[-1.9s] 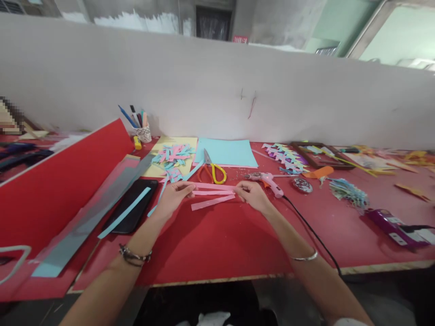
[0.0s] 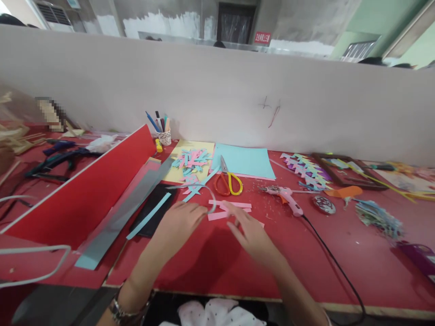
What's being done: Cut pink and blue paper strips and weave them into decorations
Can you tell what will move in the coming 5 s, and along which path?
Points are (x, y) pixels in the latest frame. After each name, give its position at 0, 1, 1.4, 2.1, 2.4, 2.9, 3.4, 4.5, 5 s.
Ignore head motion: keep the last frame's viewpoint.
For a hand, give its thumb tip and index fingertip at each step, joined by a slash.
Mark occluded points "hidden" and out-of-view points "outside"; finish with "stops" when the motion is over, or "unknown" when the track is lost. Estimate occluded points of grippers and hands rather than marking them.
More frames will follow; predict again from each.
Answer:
light blue paper strip: (205, 188) (230, 211) (226, 219) (223, 217) (220, 217) (221, 215) (218, 213) (217, 217) (217, 217)
light blue paper strip: (204, 182) (204, 182) (204, 182) (204, 182) (204, 182) (204, 182) (204, 182) (209, 201) (228, 211)
left hand: (198, 212)/(204, 215) (217, 215)/(213, 225) (223, 221)/(219, 229) (217, 219)/(215, 230) (220, 220)/(219, 228) (214, 213)/(214, 223) (197, 210)/(193, 222) (197, 213)/(196, 217) (207, 228)/(204, 238)
right hand: (230, 222)/(220, 210) (239, 215)/(237, 206) (225, 223)/(219, 223) (227, 219)/(226, 226) (220, 220)/(219, 227) (226, 217)/(226, 225) (243, 214)/(248, 224) (228, 220)/(223, 202) (230, 219)/(235, 226)

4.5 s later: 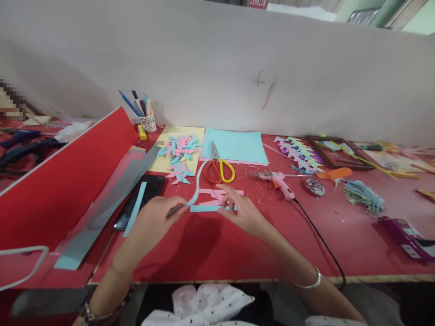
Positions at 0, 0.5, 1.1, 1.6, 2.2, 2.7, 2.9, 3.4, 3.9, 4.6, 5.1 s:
light blue paper strip: (196, 192) (215, 203) (213, 209) (216, 211) (217, 219) (215, 216) (219, 218) (218, 215) (218, 216) (217, 217) (213, 213)
left hand: (185, 205)/(185, 208) (196, 220)/(193, 229) (196, 217)/(190, 226) (201, 213)/(201, 216) (206, 219)/(204, 229) (209, 215)/(206, 225) (212, 218)/(215, 222) (209, 212)/(208, 220) (207, 213)/(206, 228) (205, 215)/(204, 228) (200, 213)/(200, 225)
right hand: (219, 209)/(213, 191) (220, 210)/(225, 216) (226, 212)/(238, 217) (227, 210)/(239, 218) (218, 225)/(221, 224) (219, 218)/(219, 216) (214, 224)/(209, 219) (214, 225)/(209, 211) (211, 225)/(207, 225) (215, 220)/(215, 223) (219, 217)/(221, 220)

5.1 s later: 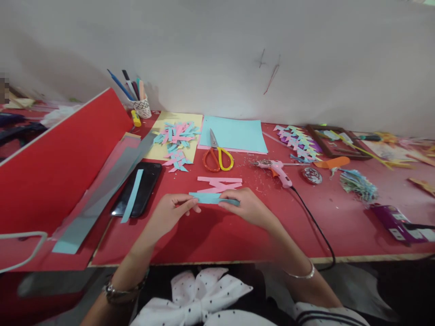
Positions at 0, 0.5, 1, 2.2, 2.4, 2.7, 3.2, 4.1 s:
pink paper strip: (223, 187) (223, 187) (223, 187) (223, 187) (223, 187) (232, 189) (237, 195) (225, 184)
light blue paper strip: (204, 195) (204, 195) (204, 195) (204, 195) (204, 195) (231, 195) (224, 186) (207, 186)
light blue paper strip: (212, 199) (213, 199) (214, 197) (216, 209) stops
left hand: (198, 200)/(199, 211) (197, 199)/(195, 212) (188, 197)/(186, 209) (191, 207)/(188, 205) (213, 211)/(217, 195) (222, 203)/(227, 194) (213, 191)/(220, 189) (209, 171)/(211, 181)
right hand: (218, 204)/(220, 207) (225, 201)/(228, 205) (239, 196)/(246, 207) (233, 198)/(235, 202) (232, 193)/(230, 192) (235, 198)/(232, 193) (228, 189)/(228, 191) (233, 190)/(227, 187)

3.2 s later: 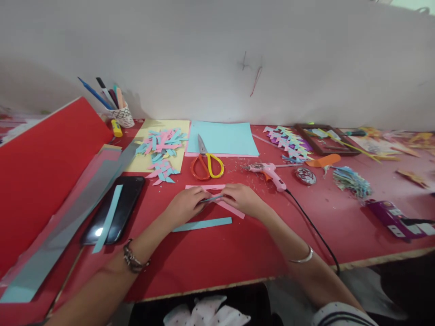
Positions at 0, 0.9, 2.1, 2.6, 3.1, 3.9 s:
pink paper strip: (228, 206) (214, 195) (205, 200) (215, 187) (216, 185) (204, 191)
light blue paper strip: (211, 199) (187, 204) (192, 215) (192, 230) (202, 199) (211, 218)
left hand: (203, 202)/(211, 199) (196, 182)/(199, 192) (200, 194)/(206, 182) (203, 197)/(208, 194) (192, 184)/(199, 189) (213, 214)/(223, 208)
right hand: (219, 199)/(220, 201) (225, 199)/(218, 196) (220, 209)/(217, 210) (228, 194)/(226, 194) (227, 194)/(223, 196) (210, 208)/(213, 214)

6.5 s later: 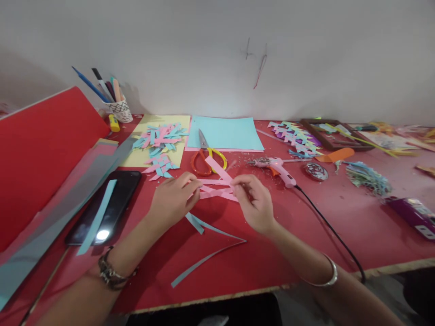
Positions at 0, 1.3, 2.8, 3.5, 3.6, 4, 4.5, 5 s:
pink paper strip: (221, 172) (194, 174) (220, 201) (227, 199) (224, 199) (222, 200) (215, 189) (217, 195)
light blue paper strip: (194, 222) (181, 207) (201, 206) (203, 197) (201, 193) (210, 176) (211, 166) (216, 170)
left hand: (196, 186)/(199, 188) (196, 178)/(193, 187) (210, 190)/(205, 193) (201, 187)/(202, 190) (198, 185)/(199, 188) (196, 187)/(201, 185) (202, 186)/(203, 185) (204, 187)/(206, 183)
right hand: (236, 186)/(229, 187) (213, 203)/(214, 188) (215, 191)/(218, 204) (218, 191)/(220, 188) (217, 193)/(219, 186) (216, 195)/(214, 195) (219, 192)/(220, 199) (214, 197)/(213, 186)

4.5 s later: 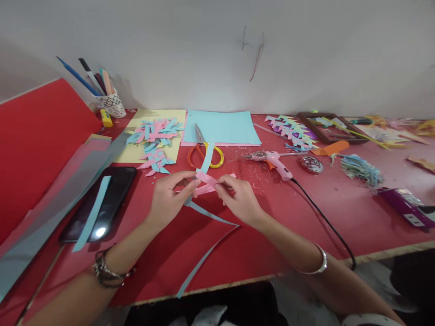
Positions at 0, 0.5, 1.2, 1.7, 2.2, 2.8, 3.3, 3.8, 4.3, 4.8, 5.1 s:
pink paper strip: (212, 183) (214, 189) (210, 186) (212, 188) (228, 212) (227, 217) (208, 198) (199, 192) (174, 225) (191, 216) (191, 214)
light blue paper strip: (226, 235) (226, 235) (226, 235) (226, 235) (226, 235) (226, 235) (228, 241) (234, 216) (240, 202) stops
light blue paper strip: (207, 160) (212, 164) (215, 166) (219, 171) (225, 173) (236, 169) (201, 155) (192, 148) (207, 150) (222, 167) (223, 172)
left hand: (199, 180)/(199, 179) (201, 182)/(203, 177) (206, 185)/(210, 176) (205, 184)/(210, 174) (209, 188)/(210, 169) (211, 189)/(212, 193) (193, 170)/(193, 171) (181, 162)/(176, 166) (185, 171)/(178, 179) (191, 177)/(192, 181) (193, 177)/(195, 179)
right hand: (216, 186)/(217, 193) (211, 191)/(210, 180) (212, 188)/(220, 202) (212, 191)/(218, 206) (211, 187)/(207, 188) (213, 185)/(210, 187) (221, 237)/(215, 220) (223, 195)/(220, 198) (235, 181)/(230, 178) (235, 174)/(236, 177) (238, 165)/(239, 163)

